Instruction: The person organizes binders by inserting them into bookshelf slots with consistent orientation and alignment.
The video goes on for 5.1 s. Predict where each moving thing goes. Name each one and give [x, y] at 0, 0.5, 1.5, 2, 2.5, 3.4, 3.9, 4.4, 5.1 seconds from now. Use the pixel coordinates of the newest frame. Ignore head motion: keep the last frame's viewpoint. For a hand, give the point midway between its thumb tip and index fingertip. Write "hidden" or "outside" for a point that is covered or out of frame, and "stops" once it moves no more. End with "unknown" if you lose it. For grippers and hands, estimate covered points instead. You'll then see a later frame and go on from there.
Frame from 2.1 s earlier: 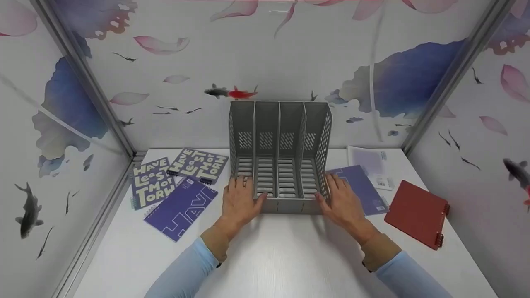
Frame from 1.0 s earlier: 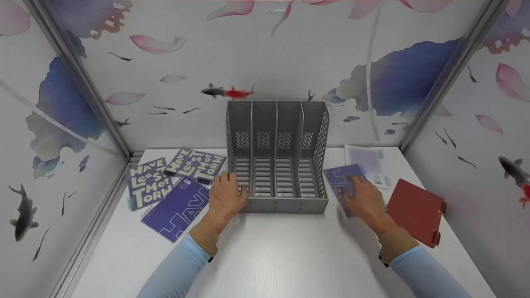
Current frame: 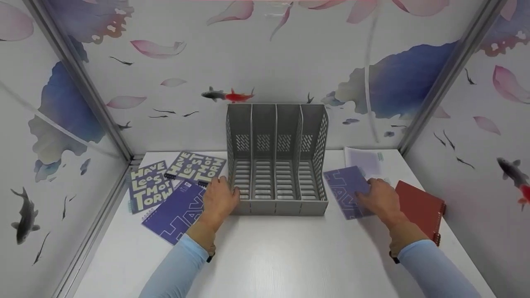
purple spiral notebook: [353, 192] [353, 193] [352, 192] [350, 189] [352, 186] [355, 184] [353, 180] [358, 173] [358, 161]
right hand: [366, 189] [372, 191] [367, 195] [364, 193] [367, 190] [371, 188] [370, 188] [371, 182] [368, 172]

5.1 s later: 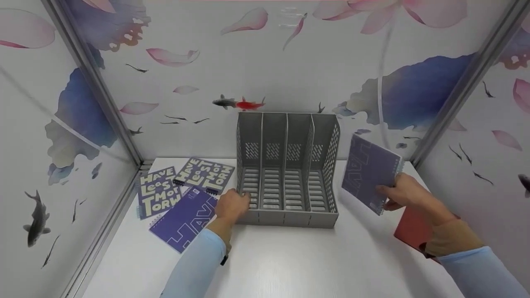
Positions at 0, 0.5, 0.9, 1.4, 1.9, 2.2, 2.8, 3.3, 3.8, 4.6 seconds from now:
purple spiral notebook: [370, 173] [367, 169] [362, 165] [358, 161] [347, 161] [342, 163] [337, 163] [334, 164] [328, 169] [329, 170]
right hand: [381, 184] [377, 183] [366, 183] [360, 184] [349, 184] [345, 188] [341, 185] [336, 185] [338, 185] [334, 188]

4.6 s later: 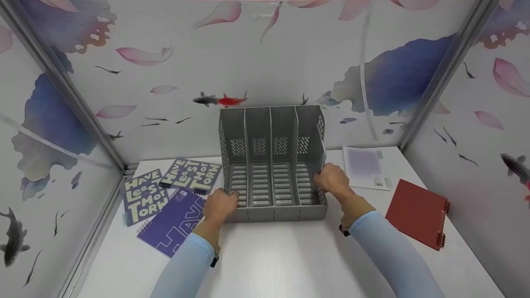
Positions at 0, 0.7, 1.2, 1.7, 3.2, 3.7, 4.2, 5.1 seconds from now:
right hand: [322, 179] [327, 184] [340, 179] [366, 182] unknown

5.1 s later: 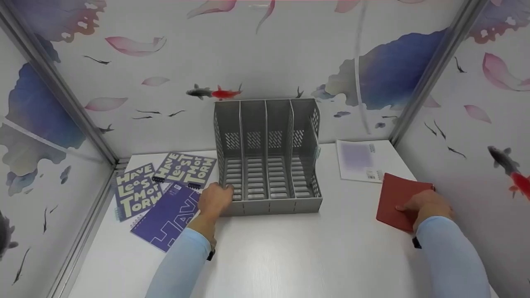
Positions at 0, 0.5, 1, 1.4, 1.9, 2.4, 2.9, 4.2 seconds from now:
red ring notebook: [405, 204] [404, 203] [404, 201] [405, 197] [405, 188] [405, 178] [396, 174] [366, 166]

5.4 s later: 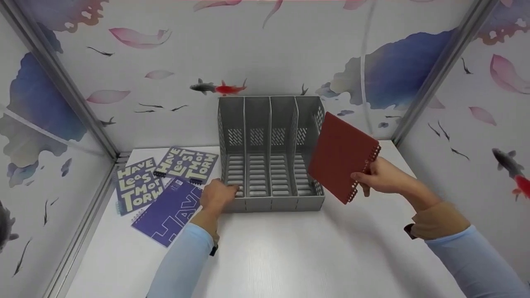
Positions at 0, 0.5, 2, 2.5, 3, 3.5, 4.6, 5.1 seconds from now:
red ring notebook: [343, 157] [328, 151] [310, 153] [312, 150] stops
right hand: [354, 176] [334, 174] [316, 172] [315, 169] [313, 174] [321, 174] [357, 171] [356, 178]

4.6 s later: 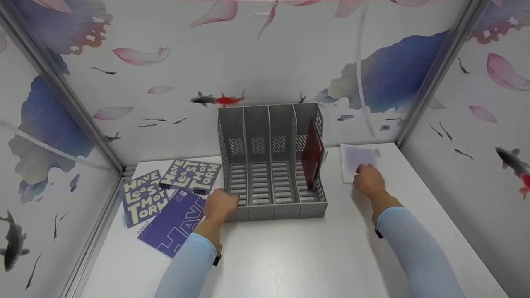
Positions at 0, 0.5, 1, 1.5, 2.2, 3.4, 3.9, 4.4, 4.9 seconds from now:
white and lavender notebook: [363, 163] [361, 165] [358, 169] [353, 174] [352, 182] stops
right hand: [360, 176] [359, 183] [361, 189] [364, 193] [366, 200] [366, 181] stops

